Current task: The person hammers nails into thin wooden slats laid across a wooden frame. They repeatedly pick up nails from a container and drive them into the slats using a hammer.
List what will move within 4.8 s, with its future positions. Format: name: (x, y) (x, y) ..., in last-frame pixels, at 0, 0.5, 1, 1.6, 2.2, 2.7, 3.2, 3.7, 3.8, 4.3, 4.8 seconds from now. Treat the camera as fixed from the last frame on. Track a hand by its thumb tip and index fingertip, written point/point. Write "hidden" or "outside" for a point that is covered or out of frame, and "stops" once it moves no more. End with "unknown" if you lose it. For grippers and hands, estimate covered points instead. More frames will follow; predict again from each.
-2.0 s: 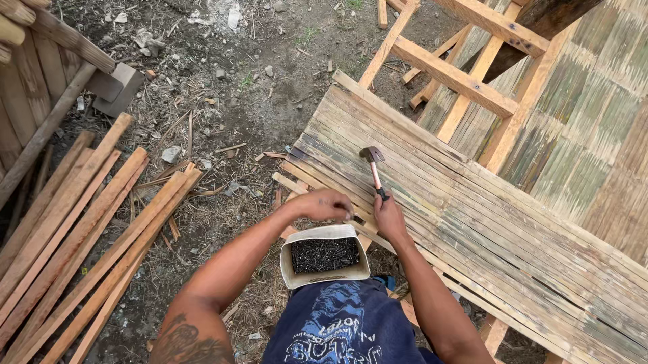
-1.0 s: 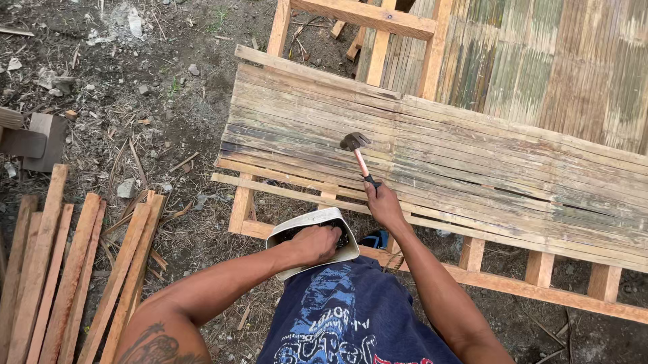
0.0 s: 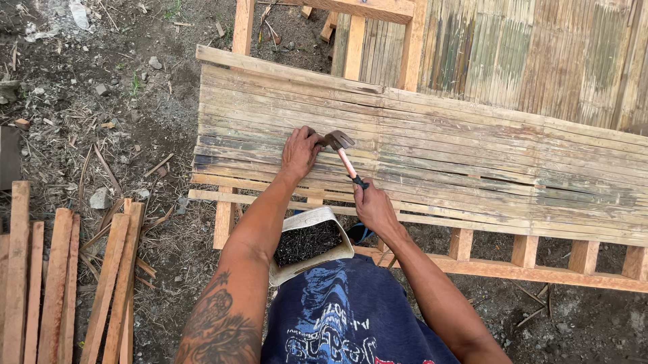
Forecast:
claw hammer: (346, 161) (368, 156) (365, 169) (352, 155) (412, 191) (498, 242) (529, 226) (547, 211) (553, 224) (528, 219) (551, 228)
left hand: (322, 147)/(322, 141) (312, 150)/(313, 135) (311, 165)/(308, 142) (312, 164)/(311, 144) (363, 259)/(366, 250) (457, 307)/(456, 298) (516, 187)/(515, 183) (507, 181)/(511, 173) (496, 184)/(500, 170) (466, 184)/(464, 167) (462, 180)/(464, 165)
right hand: (357, 188)/(362, 193) (369, 185)/(371, 184) (364, 183)/(366, 173) (357, 176)/(364, 182) (415, 217)/(411, 225) (494, 265)/(486, 271) (525, 250)/(519, 254) (540, 237)/(535, 236) (548, 239)/(538, 240) (522, 240)/(513, 242) (541, 246)/(534, 247)

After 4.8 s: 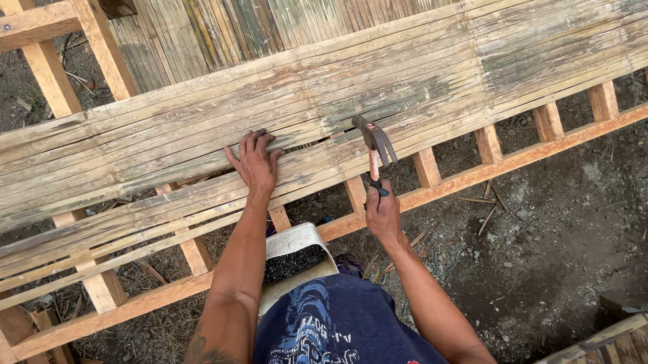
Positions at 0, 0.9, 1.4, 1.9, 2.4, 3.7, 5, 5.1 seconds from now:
claw hammer: (374, 161) (352, 145) (371, 150) (368, 155) (350, 161) (275, 165) (292, 138) (307, 200)
left hand: (280, 154)/(270, 139) (279, 152)/(274, 143) (304, 211)/(303, 209) (303, 263)/(299, 264) (293, 272)/(295, 260) (253, 150)/(251, 144) (234, 165)/(234, 153) (234, 165)/(234, 153)
right hand: (369, 186)/(371, 188) (359, 171)/(365, 174) (369, 173)/(370, 172) (367, 176)/(370, 180) (347, 186)/(344, 197) (286, 190)/(296, 193) (286, 182)/(290, 177) (293, 218)/(293, 194)

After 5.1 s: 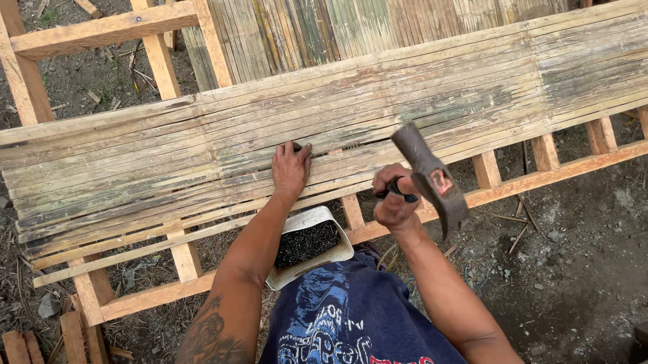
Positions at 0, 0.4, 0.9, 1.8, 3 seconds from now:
claw hammer: (410, 185) (380, 152) (352, 152) (351, 156) (288, 169)
left hand: (310, 156)/(310, 145) (307, 159)/(308, 147) (315, 204)/(314, 203) (339, 268)/(339, 261) (268, 163)/(265, 156)
right hand: (400, 200)/(392, 180) (378, 174)/(374, 174) (363, 173)/(368, 173) (357, 174)/(363, 180) (294, 193)/(302, 195)

